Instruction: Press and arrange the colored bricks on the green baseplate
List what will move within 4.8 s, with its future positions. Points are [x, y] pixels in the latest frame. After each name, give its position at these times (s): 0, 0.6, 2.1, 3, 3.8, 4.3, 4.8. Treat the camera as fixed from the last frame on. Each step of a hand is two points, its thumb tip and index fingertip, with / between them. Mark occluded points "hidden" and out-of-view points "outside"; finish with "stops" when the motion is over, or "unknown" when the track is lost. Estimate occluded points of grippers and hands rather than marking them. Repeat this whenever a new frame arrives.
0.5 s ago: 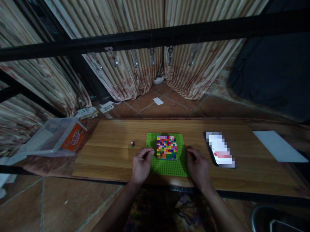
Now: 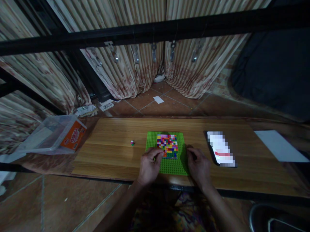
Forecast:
small green brick: [133, 144] [133, 144] [133, 144] hidden [144, 154] hidden hidden
left hand: [163, 153]/[165, 153] [161, 153]/[165, 150] [160, 158]/[167, 151] [131, 148]/[130, 147] [145, 154]/[146, 152] [159, 153]/[162, 152] [161, 151]/[163, 151]

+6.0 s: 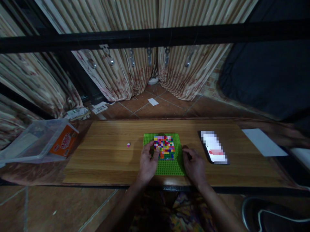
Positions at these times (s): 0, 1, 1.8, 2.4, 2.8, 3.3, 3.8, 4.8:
left hand: [158, 149]/[155, 142] [160, 149]/[154, 142] [158, 149]/[155, 144] [159, 150]/[154, 143] [160, 149]/[155, 143] [163, 151]/[156, 141] [130, 149]/[126, 146] [130, 151]/[132, 149]

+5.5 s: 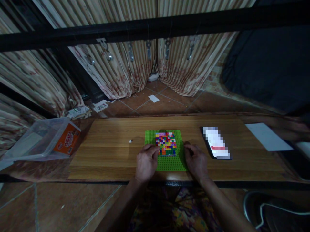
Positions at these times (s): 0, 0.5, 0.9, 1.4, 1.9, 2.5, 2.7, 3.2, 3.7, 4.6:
left hand: [157, 150]/[162, 150] [157, 150]/[160, 151] [157, 151]/[161, 151] [157, 152]/[161, 152] [158, 148]/[157, 149] [159, 148]/[156, 148] [158, 148]/[156, 148] [160, 150]/[156, 147] [160, 148]/[157, 146] [163, 146]/[157, 142]

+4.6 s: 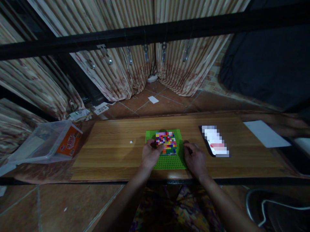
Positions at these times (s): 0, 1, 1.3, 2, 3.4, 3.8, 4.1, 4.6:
small white brick: [131, 142] [131, 142] [131, 142] [131, 142] hidden [152, 146] [152, 145] hidden
left hand: [163, 145]/[157, 141] [162, 136]/[160, 130] [163, 135]/[161, 131] [127, 145]/[127, 140] [147, 147]/[149, 146] [151, 147]/[153, 145] [151, 147]/[153, 146] [153, 147]/[155, 147]
right hand: [186, 148]/[183, 146] [169, 135]/[169, 129] [169, 135]/[169, 129] [149, 134]/[155, 126] [181, 136]/[178, 135] [157, 131]/[159, 127] [155, 134]/[159, 131] [154, 134]/[159, 131]

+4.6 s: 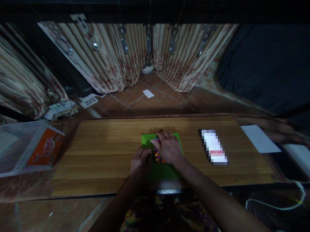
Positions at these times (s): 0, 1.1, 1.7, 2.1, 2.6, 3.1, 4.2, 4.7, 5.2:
small white brick: hidden hidden [149, 155] [155, 158] [154, 155] hidden hidden hidden hidden
left hand: [149, 155]/[152, 153] [148, 156]/[151, 155] [149, 158]/[151, 157] [155, 160]/[158, 160] [157, 159]/[155, 155] stops
right hand: [152, 141]/[156, 136] [142, 141]/[148, 134] [151, 136]/[154, 129] [172, 131]/[165, 127] [178, 143]/[174, 140] [179, 151]/[176, 145] [179, 153]/[173, 149] stops

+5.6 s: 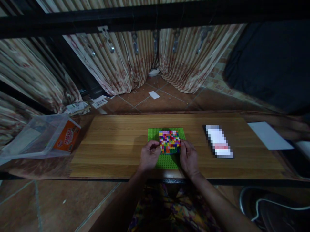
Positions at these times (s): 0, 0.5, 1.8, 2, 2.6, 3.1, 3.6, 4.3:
right hand: [183, 144]/[177, 141] [183, 143]/[176, 141] [193, 120]/[178, 115] [186, 120]/[176, 116] [177, 136]/[176, 130] [184, 135]/[181, 129] [170, 152]/[174, 138] [181, 142]/[188, 130]

